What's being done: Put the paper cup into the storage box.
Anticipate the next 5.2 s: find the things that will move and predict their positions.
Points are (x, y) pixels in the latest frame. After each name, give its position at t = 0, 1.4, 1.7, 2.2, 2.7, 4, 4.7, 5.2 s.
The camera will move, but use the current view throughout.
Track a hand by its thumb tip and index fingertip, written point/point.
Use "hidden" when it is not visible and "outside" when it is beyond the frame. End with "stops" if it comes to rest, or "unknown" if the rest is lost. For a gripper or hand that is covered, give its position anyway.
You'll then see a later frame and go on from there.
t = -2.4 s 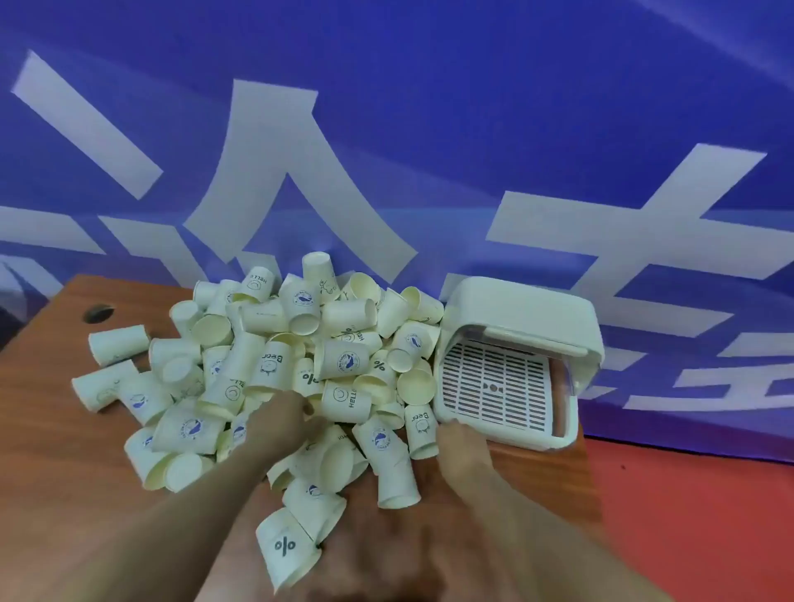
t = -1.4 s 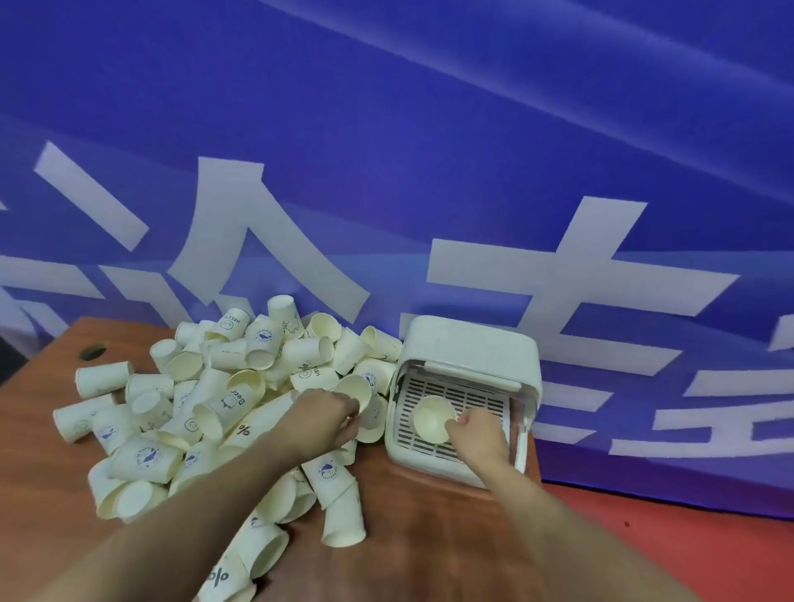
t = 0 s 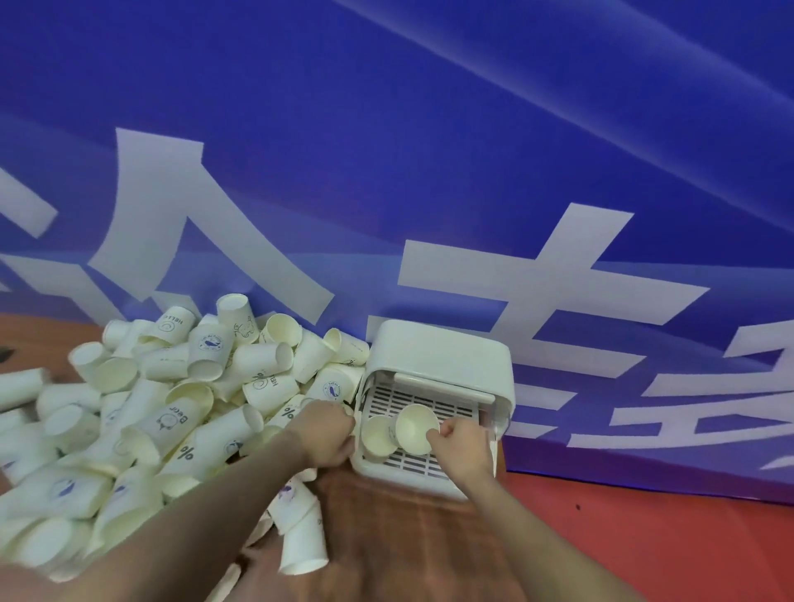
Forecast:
white paper cup with HELLO print: (416, 429) hidden (379, 442) stops
white paper cup with blue logo: (210, 350) (210, 350) (210, 350) (210, 350) (210, 351) (332, 399) (384, 416) (383, 434)
white paper cup: (310, 356) (310, 356) (310, 356) (310, 356) (309, 356) (402, 432) (452, 441) (438, 430)
left hand: (355, 435)/(339, 430) (240, 389)/(221, 395) (164, 356)/(151, 365) (188, 329)/(185, 322) (200, 336)/(198, 338) (332, 419)/(318, 428) (379, 432)/(370, 433) (370, 442)/(368, 424)
right hand: (436, 439)/(443, 451) (341, 419)/(351, 431) (307, 373)/(313, 379) (312, 352)/(317, 347) (310, 355)/(324, 347) (413, 444)/(425, 465) (457, 455)/(459, 471) (439, 444)/(444, 465)

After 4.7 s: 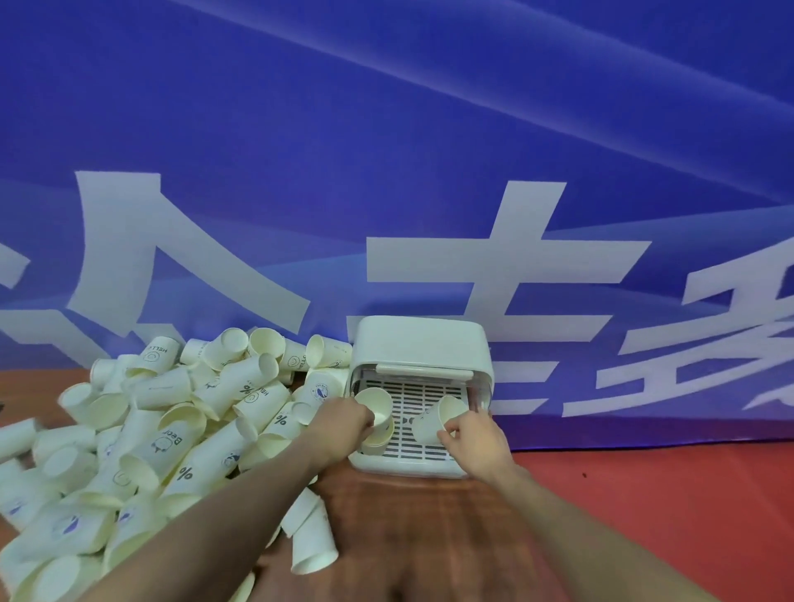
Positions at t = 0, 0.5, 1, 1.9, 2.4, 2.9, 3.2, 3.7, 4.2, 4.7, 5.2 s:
white paper cup with blue logo: (372, 407) (374, 424) (369, 434) stops
white paper cup: (439, 420) (425, 411) (386, 410) (368, 419) (369, 428) stops
white paper cup: (226, 537) (226, 537) (226, 537) (226, 537) (226, 537) (225, 538) (236, 525) (323, 441) (372, 411) (372, 414) (367, 424)
white paper cup: (314, 542) (314, 542) (314, 542) (314, 542) (314, 542) (309, 543) (319, 540) (377, 467) (438, 428) (422, 409) (396, 402)
left hand: (369, 421)/(361, 424) (362, 434)/(360, 418) (317, 424)/(313, 409) (285, 435)/(270, 436) (242, 503)/(201, 506) (201, 543)/(166, 560) (210, 521)/(187, 544) (296, 442)/(279, 465) (348, 407)/(334, 420) (357, 409)/(339, 423) (329, 412)/(308, 429)
right hand: (444, 430)/(448, 446) (427, 424)/(435, 443) (406, 465)/(404, 463) (370, 434)/(373, 432) (329, 543)/(341, 520) (337, 546)/(333, 545) (335, 528)/(341, 540) (399, 471)/(410, 485) (464, 443)/(472, 459) (443, 420)/(452, 436) (419, 411)/(432, 425)

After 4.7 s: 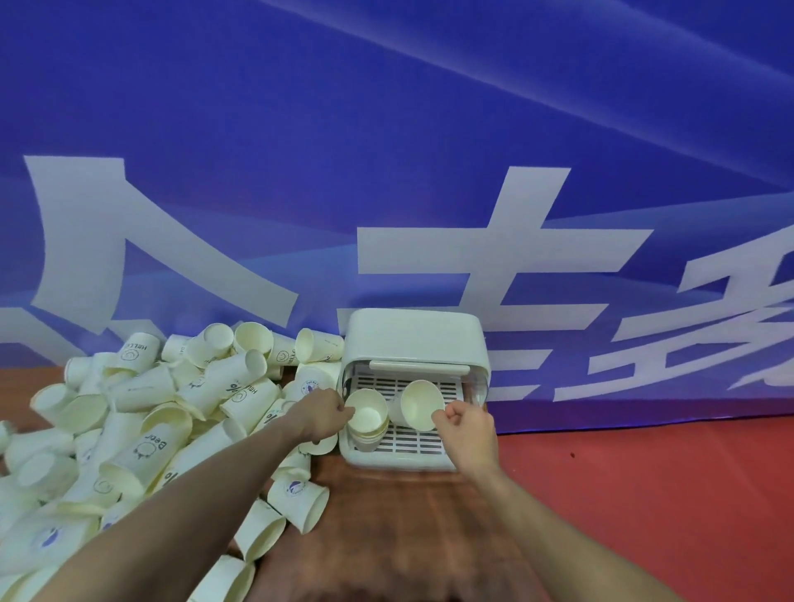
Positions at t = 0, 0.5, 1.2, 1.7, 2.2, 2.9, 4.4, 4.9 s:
white paper cup: (418, 406) (391, 400) (364, 421) stops
white paper cup: hidden hidden hidden hidden hidden (163, 374) (212, 408) (350, 406)
white paper cup with blue logo: hidden hidden hidden hidden hidden (157, 381) (246, 440) (421, 450)
left hand: (351, 407)/(332, 423) (321, 411)/(300, 430) (269, 415)/(245, 432) (213, 424)/(187, 452) (108, 457)/(85, 489) (151, 401)/(147, 394) (183, 403)/(161, 423) (325, 411)/(310, 428)
right hand: (439, 418)/(449, 434) (415, 409)/(429, 424) (393, 411)/(402, 433) (353, 419)/(362, 434) (259, 423)/(272, 438) (214, 357)/(203, 356) (299, 439)/(319, 438) (435, 449)/(447, 449)

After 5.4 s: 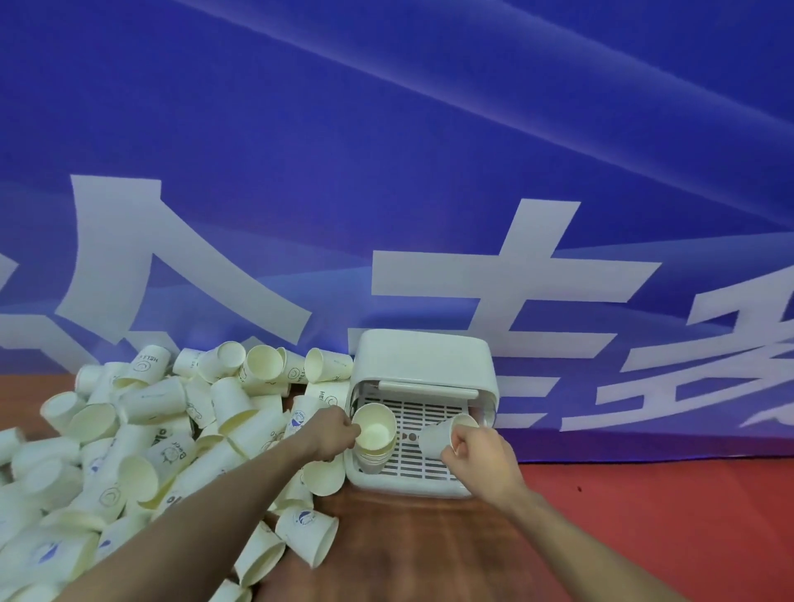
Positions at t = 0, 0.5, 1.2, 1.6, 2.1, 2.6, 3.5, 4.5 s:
white paper cup with blue logo: (447, 438) (424, 425) (371, 431) stops
white paper cup: hidden hidden hidden hidden (198, 402) (198, 402) (186, 396) (283, 414)
white paper cup with Beer print: (262, 364) (262, 364) (262, 364) (262, 364) (262, 364) (262, 364) (247, 363) (348, 449)
left hand: (351, 429)/(347, 447) (351, 424)/(338, 450) (246, 424)/(221, 437) (192, 417)/(172, 426) (107, 451)/(93, 455) (155, 385)/(154, 390) (150, 389)/(154, 390) (276, 424)/(258, 430)
right hand: (451, 452)/(464, 457) (419, 442)/(431, 449) (386, 447)/(384, 448) (345, 436)/(352, 431) (256, 434)/(266, 438) (255, 381)/(261, 387) (256, 374)/(262, 383) (353, 468)/(377, 485)

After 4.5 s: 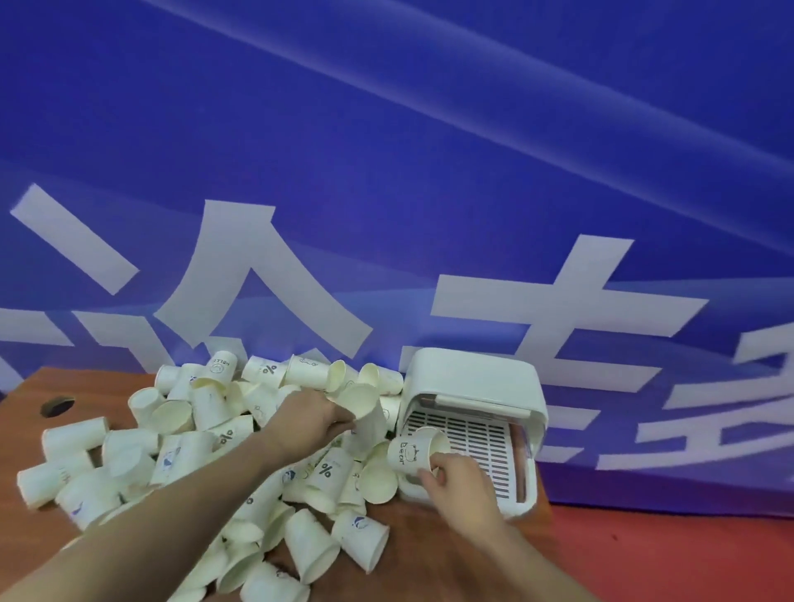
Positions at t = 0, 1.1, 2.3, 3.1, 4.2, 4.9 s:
white paper cup: (360, 415) (432, 444) stops
white paper cup with Beer print: (417, 452) (495, 454) (434, 437) (432, 444) stops
white paper cup with Beer print: (231, 461) (231, 461) (231, 461) (237, 458) (249, 444) (433, 432)
white paper cup with percent sign: (328, 479) (328, 479) (328, 479) (328, 479) (335, 483) (476, 488)
left hand: (355, 423)/(335, 429) (424, 452)/(413, 443) (342, 440)/(332, 434) (225, 444)/(228, 429) (234, 423)/(220, 428) (413, 418)/(398, 432)
right hand: (421, 471)/(444, 488) (499, 468)/(515, 483) (453, 459)/(443, 455) (349, 458)/(363, 455) (351, 464)/(361, 475) (503, 493)/(522, 506)

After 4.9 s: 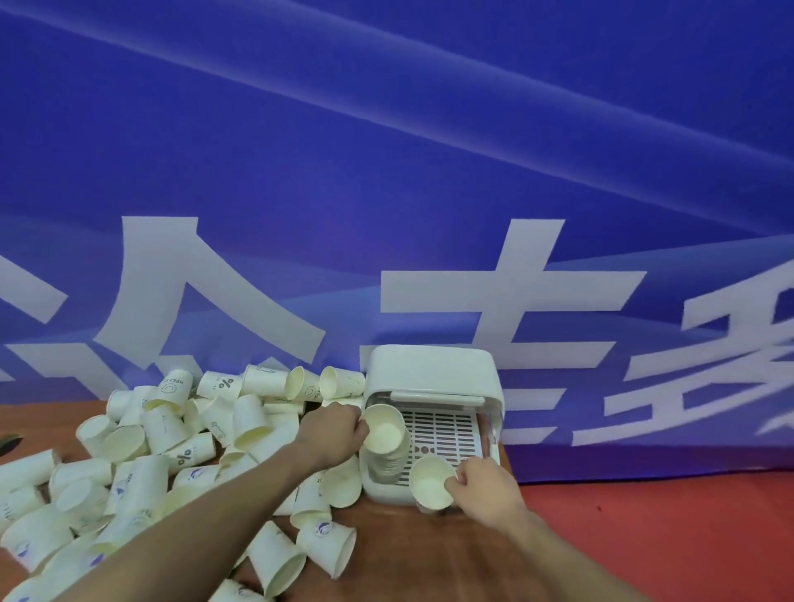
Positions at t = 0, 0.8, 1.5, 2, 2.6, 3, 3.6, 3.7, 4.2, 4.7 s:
white paper cup with Beer print: (386, 475) (386, 475) (386, 475) (386, 475) (386, 475) (401, 455) (397, 439) (396, 436) (393, 425) (393, 425)
white paper cup with HELLO print: (386, 472) (386, 472) (386, 472) (386, 472) (386, 472) (400, 452) (397, 435) (396, 433) (394, 421) (394, 421)
white paper cup with blue logo: (387, 468) (387, 468) (387, 468) (387, 468) (387, 468) (400, 448) (397, 432) (397, 429) (395, 418) (395, 418)
white paper cup: (387, 464) (387, 464) (387, 464) (387, 464) (387, 464) (399, 446) (397, 430) (396, 427) (395, 415) (395, 415)
white paper cup: (387, 460) (387, 460) (387, 460) (387, 460) (387, 460) (399, 443) (397, 427) (397, 425) (396, 413) (396, 413)
white paper cup: (388, 457) (388, 457) (388, 457) (388, 457) (388, 457) (398, 441) (397, 425) (397, 422) (396, 410) (396, 410)
white paper cup: (388, 454) (388, 454) (388, 454) (388, 454) (388, 454) (398, 438) (398, 422) (397, 420) (397, 408) (397, 408)
white paper cup with blue logo: (388, 451) (388, 451) (388, 451) (388, 451) (388, 451) (397, 436) (397, 420) (397, 418) (397, 405) (397, 405)
white paper cup: (388, 448) (388, 448) (388, 448) (388, 448) (388, 448) (397, 434) (397, 418) (397, 416) (397, 404) (397, 404)
white paper cup with Beer print: (388, 444) (388, 444) (388, 444) (388, 444) (388, 444) (396, 431) (397, 416) (397, 414) (397, 402) (397, 402)
white paper cup with Beer print: (383, 431) (394, 438) (388, 437) (388, 437) (388, 437) (395, 426) (396, 412) (396, 410) (397, 400) (397, 400)
white paper cup with percent sign: (432, 482) (436, 426) (389, 431) (390, 437) (392, 436) (395, 425) (396, 411) (396, 409) (398, 398) (398, 398)
left hand: (363, 418)/(348, 434) (383, 427)/(367, 434) (295, 431)/(276, 443) (310, 432)/(297, 431) (376, 435)/(381, 431) (385, 433)/(379, 423) (387, 400)/(396, 397) (386, 401)/(394, 396) (387, 427)/(398, 428) (321, 407)/(315, 427)
right hand: (457, 483)/(474, 494) (456, 431)/(476, 443) (408, 433)/(420, 450) (404, 433)/(425, 455) (415, 430)/(418, 451) (411, 425)/(400, 444) (393, 421)/(396, 417) (400, 425)/(399, 417) (426, 432)/(421, 440) (349, 438)/(352, 450)

